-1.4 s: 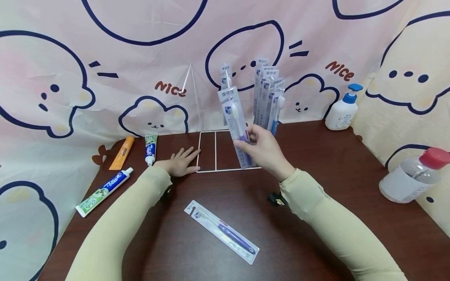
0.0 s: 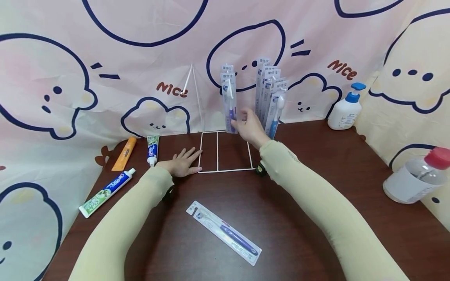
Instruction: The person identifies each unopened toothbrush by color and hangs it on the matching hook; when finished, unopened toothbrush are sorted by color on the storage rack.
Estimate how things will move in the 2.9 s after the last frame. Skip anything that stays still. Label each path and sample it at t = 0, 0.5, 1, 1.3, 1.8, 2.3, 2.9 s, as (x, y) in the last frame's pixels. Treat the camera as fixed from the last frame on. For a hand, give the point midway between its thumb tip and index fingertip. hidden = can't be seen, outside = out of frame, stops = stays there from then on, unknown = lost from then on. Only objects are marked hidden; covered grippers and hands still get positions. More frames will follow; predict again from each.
packaged purple toothbrush: (224, 232) (225, 232) (228, 223) (237, 209) (239, 162) (234, 131) (232, 118)
right hand: (231, 117) (217, 218) (224, 218) (237, 209) (233, 170) (226, 133) (225, 120)

